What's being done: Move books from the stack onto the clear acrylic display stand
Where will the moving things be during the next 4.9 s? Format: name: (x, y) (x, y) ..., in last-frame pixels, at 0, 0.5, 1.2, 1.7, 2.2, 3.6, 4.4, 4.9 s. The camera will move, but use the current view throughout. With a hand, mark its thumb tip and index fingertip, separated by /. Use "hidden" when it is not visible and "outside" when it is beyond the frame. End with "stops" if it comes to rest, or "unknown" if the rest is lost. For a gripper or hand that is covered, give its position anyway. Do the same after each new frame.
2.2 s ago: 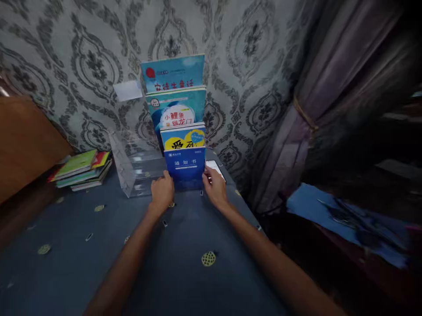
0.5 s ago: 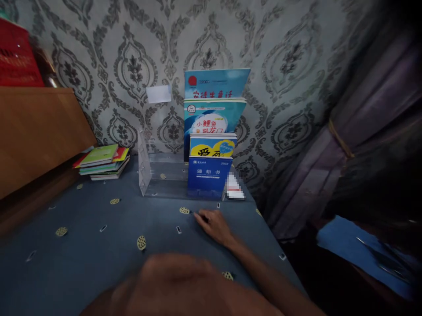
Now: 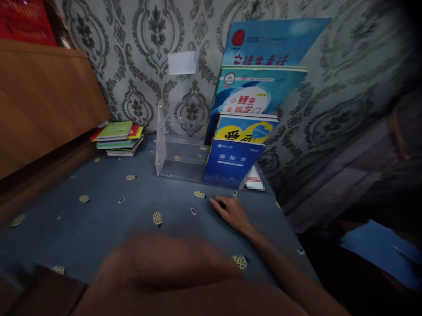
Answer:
green paperback with a girl on the cover: (116, 129) (116, 129) (115, 127) (116, 126) (118, 127) (117, 131) (118, 152) (126, 182)

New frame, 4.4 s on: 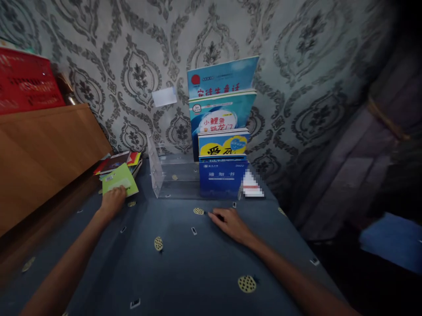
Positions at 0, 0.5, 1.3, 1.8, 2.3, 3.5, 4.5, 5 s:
green paperback with a girl on the cover: (119, 182) (129, 210) (157, 249) (173, 259) (172, 257) (173, 285) (188, 233) (190, 228)
left hand: (122, 196)/(125, 189) (130, 200)/(127, 197) (158, 227)/(157, 214) (193, 233)/(197, 218) (163, 232)/(165, 218) (164, 247)/(169, 232) (159, 223)/(174, 225) (162, 212)/(174, 214)
right hand: (209, 212)/(219, 224) (208, 213)/(220, 224) (208, 217)/(215, 228) (196, 238)/(189, 228) (190, 240)/(184, 226) outside/(176, 309) (205, 235)/(196, 226) (206, 227)/(197, 220)

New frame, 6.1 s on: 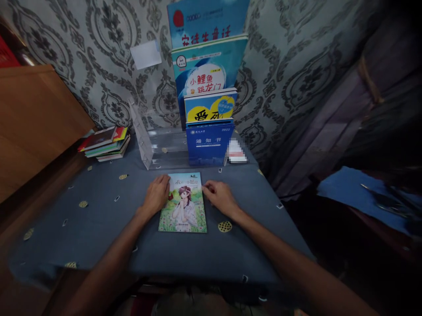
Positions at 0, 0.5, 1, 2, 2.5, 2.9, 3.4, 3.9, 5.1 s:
green paperback with a girl on the cover: (183, 202) (184, 202) (183, 202) (184, 200) (183, 199) (178, 198) (177, 195) (175, 194) (178, 192)
left hand: (167, 184)/(171, 180) (168, 183)/(172, 178) (168, 183)/(172, 179) (186, 214)/(203, 215) (194, 235)/(207, 230) (183, 232)/(186, 234) (169, 197)/(169, 201) (168, 191)/(170, 183) (174, 204)/(178, 203)
right hand: (201, 187)/(202, 193) (173, 197)/(169, 187) (191, 188)/(186, 180) (199, 185)/(191, 177) (197, 186)/(192, 176) (201, 195)/(198, 184) (198, 202)/(193, 196) (180, 187)/(174, 178) (202, 173)/(194, 179)

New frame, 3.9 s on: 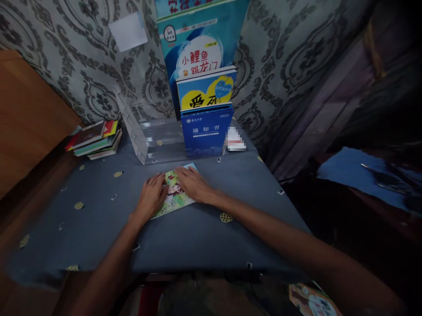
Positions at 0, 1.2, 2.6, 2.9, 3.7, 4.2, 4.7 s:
green paperback with a girl on the cover: (174, 189) (178, 186) (187, 187) stops
left hand: (167, 186)/(168, 178) (174, 200)/(178, 197) (173, 188)/(169, 184) (171, 182)/(171, 175) (188, 178)/(191, 174) (203, 196)/(214, 195) (212, 206)/(214, 201)
right hand: (179, 181)/(172, 172) (201, 165)/(193, 172) (204, 165)/(198, 165) (203, 166)/(198, 167) (202, 164)/(195, 161) stops

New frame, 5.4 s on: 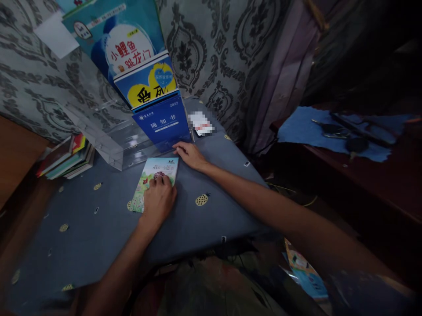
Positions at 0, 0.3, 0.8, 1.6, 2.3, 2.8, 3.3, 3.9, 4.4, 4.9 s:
green paperback with a girl on the cover: (156, 184) (156, 184) (156, 186) (158, 186) (156, 190) (166, 189) (174, 188) (175, 187) (173, 187) (166, 168)
left hand: (172, 185)/(168, 183) (167, 182)/(166, 184) (168, 183)/(164, 180) (145, 177)/(144, 171) (141, 177)/(144, 184) (150, 180)/(152, 184) (149, 178)/(150, 182) (151, 180)/(152, 183) (148, 180)/(158, 179) (145, 164)/(152, 163)
right hand: (178, 148)/(170, 148) (178, 147)/(171, 146) (176, 151)/(170, 150) (161, 223)/(153, 199) (167, 222)/(156, 200) (170, 198)/(164, 183) (172, 189)/(167, 179) (173, 185)/(168, 177) (177, 174)/(176, 158) (176, 156)/(179, 157)

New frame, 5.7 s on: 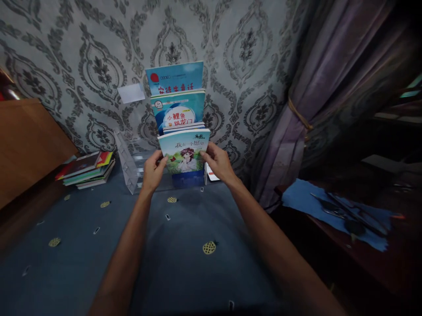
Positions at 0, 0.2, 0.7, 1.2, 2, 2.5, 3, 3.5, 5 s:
green paperback with a girl on the cover: (185, 154) (187, 153) (187, 162) (188, 167) stops
left hand: (168, 157)/(170, 155) (170, 156)/(172, 153) (172, 163)/(174, 162) (172, 168)/(170, 169) (172, 169)/(171, 169) (172, 169)/(171, 168) (172, 169)/(171, 169) (170, 170)/(170, 164) (171, 170)/(168, 166)
right hand: (199, 152)/(197, 150) (201, 150)/(198, 147) (202, 159)/(199, 159) (203, 164)/(204, 166) (204, 163)/(203, 163) (203, 163)/(201, 161) (204, 163)/(202, 162) (203, 162)/(202, 157) (200, 153)/(203, 144)

